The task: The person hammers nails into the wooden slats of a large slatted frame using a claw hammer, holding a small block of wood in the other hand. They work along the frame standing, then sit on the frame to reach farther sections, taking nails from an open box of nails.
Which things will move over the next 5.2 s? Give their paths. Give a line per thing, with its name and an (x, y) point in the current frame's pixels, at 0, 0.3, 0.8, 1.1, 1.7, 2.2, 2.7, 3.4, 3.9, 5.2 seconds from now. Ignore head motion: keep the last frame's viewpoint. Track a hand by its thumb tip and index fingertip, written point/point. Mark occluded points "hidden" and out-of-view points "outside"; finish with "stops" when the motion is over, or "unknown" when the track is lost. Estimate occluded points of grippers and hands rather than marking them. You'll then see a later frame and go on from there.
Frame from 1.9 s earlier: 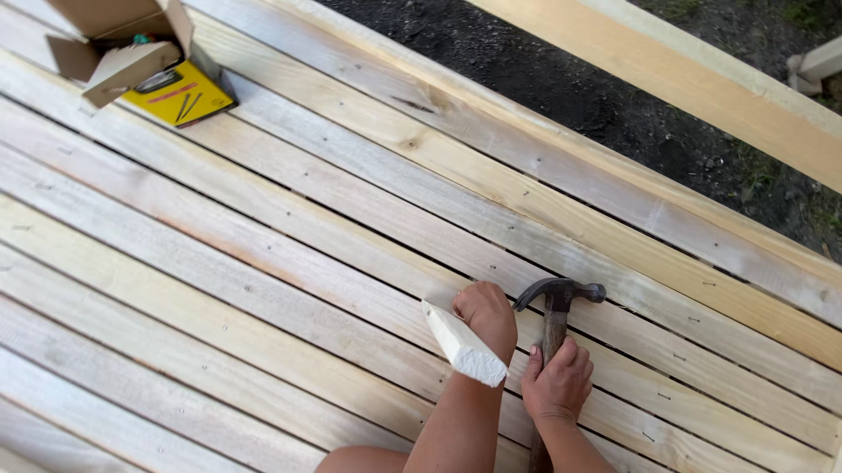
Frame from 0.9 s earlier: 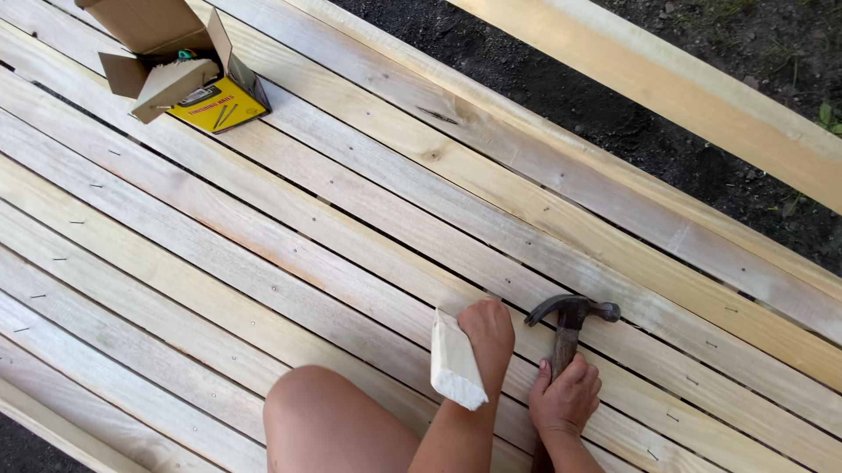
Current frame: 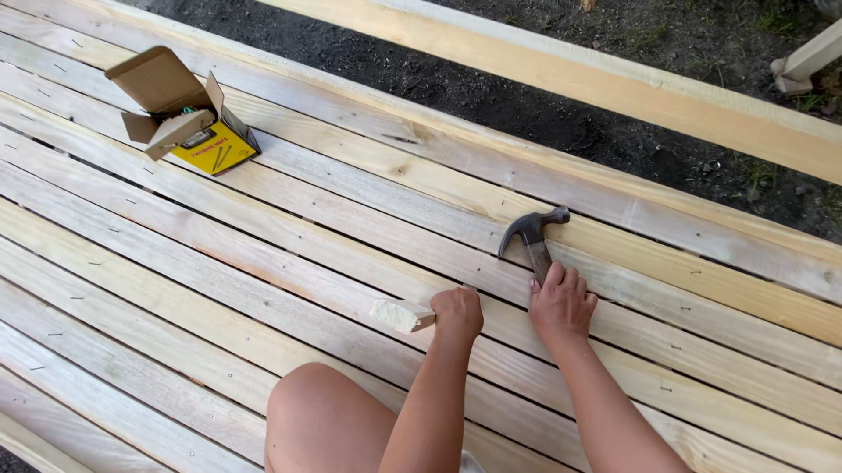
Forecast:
claw hammer with wooden handle: (543, 269) (538, 267) (536, 270) (537, 260) (528, 285) (522, 267) (490, 195) (556, 282) (556, 275) (544, 278)
short pale wooden block: (405, 317) (398, 314) (365, 294) (376, 285) (381, 257) (378, 250) (363, 250) (353, 259) stops
left hand: (467, 309)/(469, 310) (463, 318)/(463, 317) (457, 327)/(452, 313) (442, 335)/(440, 319) (451, 334)/(427, 291) (438, 323)/(431, 285) (435, 325)/(433, 288) (438, 324)/(438, 307) (445, 306)/(455, 293) (453, 309)/(450, 309)
right hand: (533, 284)/(556, 270) (527, 284)/(550, 270) (525, 283)/(549, 270) (527, 275)/(550, 262) (498, 289)/(488, 254) (500, 272)/(470, 239) (455, 251)/(450, 246) (537, 294)/(515, 250) (535, 272)/(556, 246) (535, 294)/(556, 271)

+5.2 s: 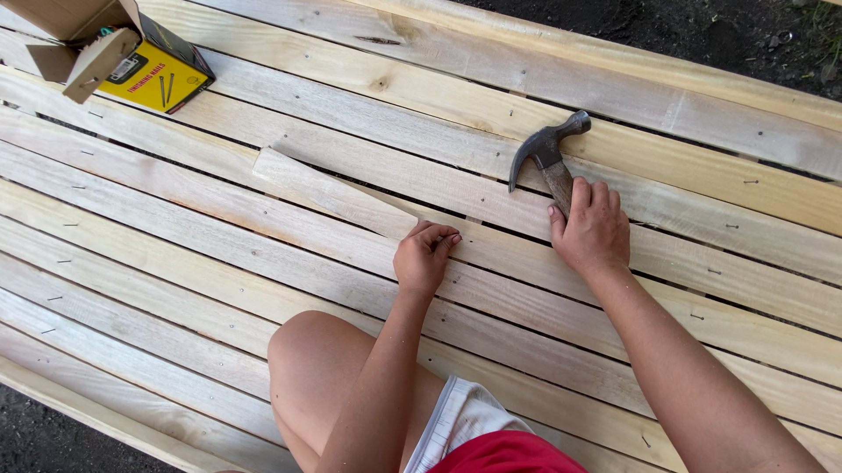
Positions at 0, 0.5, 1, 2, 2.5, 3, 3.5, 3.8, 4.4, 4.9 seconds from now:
claw hammer with wooden handle: (563, 191) (564, 191) (568, 189) (556, 287) (561, 267) (571, 212) (566, 220) (565, 271) (531, 249) (539, 257)
short pale wooden block: (335, 194) (335, 194) (335, 194) (335, 194) (335, 194) (332, 191) (331, 186) (321, 182) (318, 177) (314, 177)
left hand: (458, 235)/(455, 235) (462, 234)/(458, 234) (470, 234)/(465, 232) (478, 230)/(474, 230) (478, 229)/(472, 232) (409, 247)/(415, 235) (438, 255)/(441, 210) (422, 257)/(437, 205) (416, 243)/(433, 196) (413, 252)/(435, 200)
right hand: (552, 210)/(578, 182) (553, 211)/(579, 182) (555, 206)/(581, 178) (530, 284)/(539, 267) (535, 253)/(548, 253) (543, 194)/(562, 198) (535, 191)/(555, 195) (537, 275)/(543, 255) (501, 228)/(521, 229) (501, 246)/(514, 237)

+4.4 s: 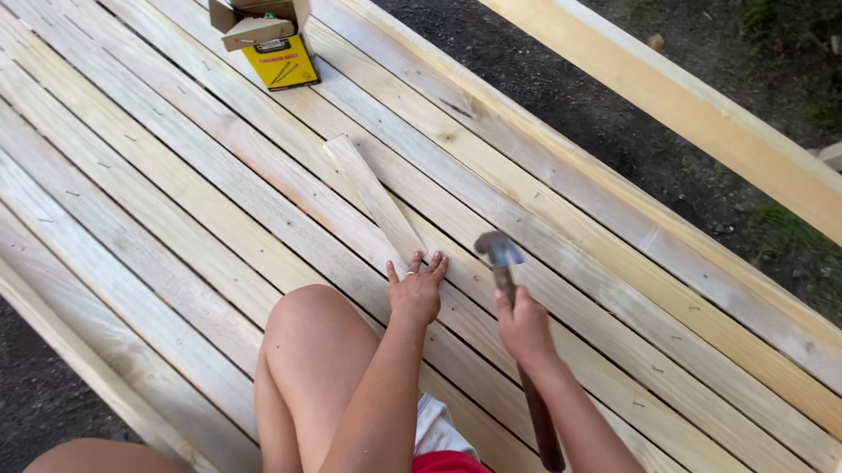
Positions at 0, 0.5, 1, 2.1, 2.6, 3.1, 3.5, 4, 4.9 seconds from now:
claw hammer with wooden handle: (518, 322) (522, 331) (564, 281) (551, 303) (553, 301) (590, 304) (580, 322) (534, 339) (523, 301)
short pale wooden block: (376, 201) (375, 199) (365, 186) (443, 206) (500, 217) (507, 218) (514, 214) (520, 204) (517, 193)
left hand: (420, 287)/(446, 254) (415, 293)/(447, 258) (408, 242)/(408, 224) (479, 233)/(451, 203) (503, 244)/(490, 215) (505, 237)/(495, 213) (509, 244)/(496, 212) (521, 214)/(520, 184) (520, 189)/(521, 169)
right hand: (500, 296)/(514, 303) (495, 312)/(505, 309) (551, 255)/(562, 272) (536, 276)/(549, 293) (538, 266)/(548, 282) (569, 285)/(566, 297) (569, 308)/(559, 316) (518, 318)/(526, 329) (509, 285)/(521, 293)

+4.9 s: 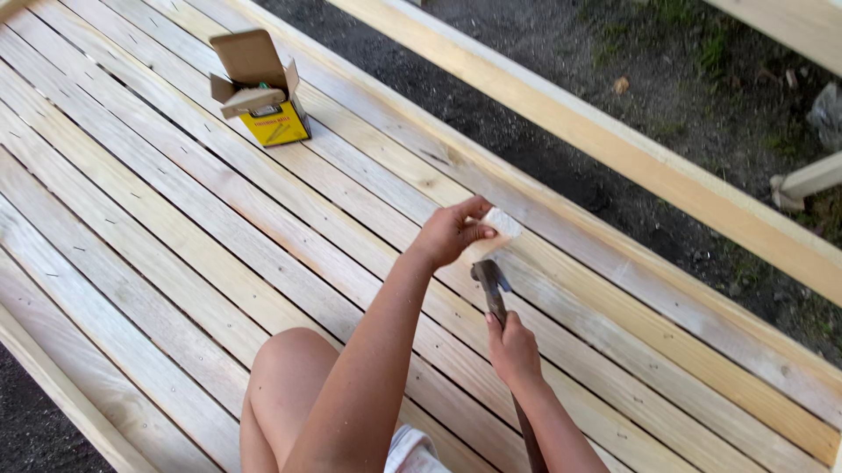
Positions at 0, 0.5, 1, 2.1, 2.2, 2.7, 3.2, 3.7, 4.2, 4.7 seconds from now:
claw hammer with wooden handle: (507, 335) (527, 344) (511, 326) (567, 325) (568, 322) (568, 331) (592, 356) (562, 367) (543, 352) (539, 380)
short pale wooden block: (489, 234) (494, 230) (479, 224) (482, 225) (486, 218) (490, 224) (515, 244) (513, 232) (490, 219) (486, 217)
left hand: (494, 229)/(494, 211) (496, 226)/(491, 208) (482, 217)/(480, 196) (489, 217)/(480, 196) (493, 206)/(484, 183) (503, 210)/(498, 188) (522, 243)/(521, 217) (522, 218)/(520, 197) (499, 199)/(494, 176) (488, 197)/(482, 170)
right hand: (492, 320)/(505, 327) (506, 328)/(513, 329) (496, 318)/(510, 329) (556, 303)/(568, 315) (554, 302)/(567, 314) (553, 313)/(567, 326) (575, 336)/(588, 346) (555, 343)/(556, 355) (528, 327)/(536, 341) (516, 367)/(529, 368)

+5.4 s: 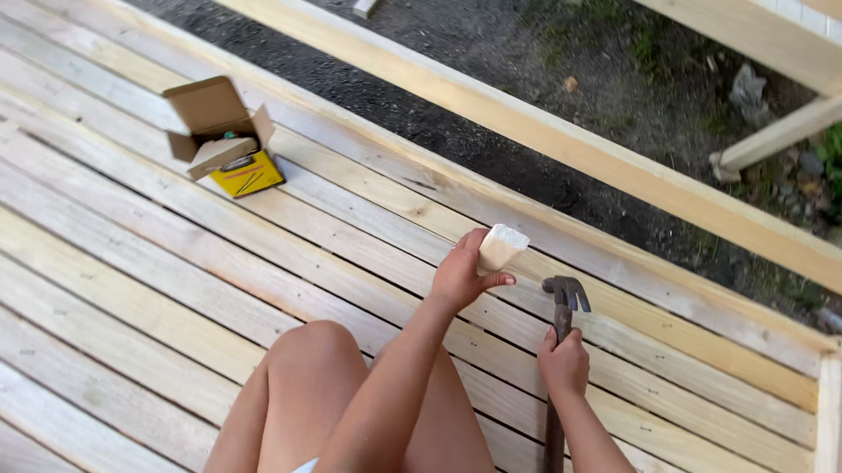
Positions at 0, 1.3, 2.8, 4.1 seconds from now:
claw hammer with wooden handle: (560, 349) (555, 368) (597, 367) (597, 367)
short pale wooden block: (499, 250) (453, 245) (557, 250) (541, 229)
left hand: (508, 274)/(489, 240) (481, 263)/(467, 251) (550, 263)/(548, 242) (552, 272)/(551, 238)
right hand: (550, 328)/(566, 341) (533, 352)/(547, 367) (512, 417)/(539, 392) (497, 435)/(523, 409)

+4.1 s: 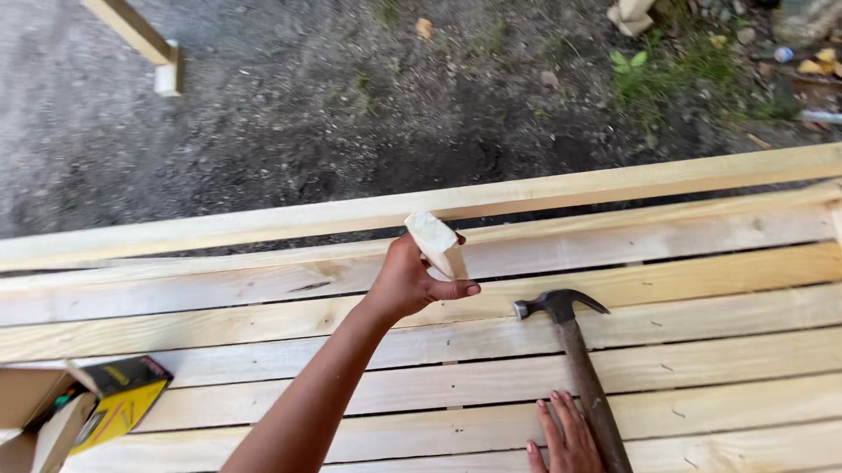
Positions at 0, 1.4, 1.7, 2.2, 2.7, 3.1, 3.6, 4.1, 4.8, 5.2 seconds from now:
claw hammer with wooden handle: (580, 365) (545, 400) (528, 398) (496, 402) (507, 390) (537, 418) (701, 422) (592, 461) (489, 434) (483, 442)
short pale wooden block: (438, 246) (352, 313) (361, 351) (346, 361) (369, 330) (416, 326) (431, 318) (428, 316) (413, 321) (427, 315)
left hand: (474, 291)/(457, 246) (377, 336)/(378, 313) (396, 371)/(391, 340) (379, 375)/(371, 344) (396, 353)/(393, 325) (430, 348)/(428, 326) (440, 343)/(432, 317) (437, 342)/(437, 320) (415, 338)/(417, 325) (421, 337)/(415, 326)
right hand: (530, 440)/(542, 400) (538, 403)/(539, 404) (534, 392)/(524, 383) (503, 394)/(490, 392) (516, 398)/(510, 381) (533, 451)/(540, 404) (630, 461)/(633, 423) outside/(558, 433) (499, 455)/(515, 425) (497, 450)/(517, 413)

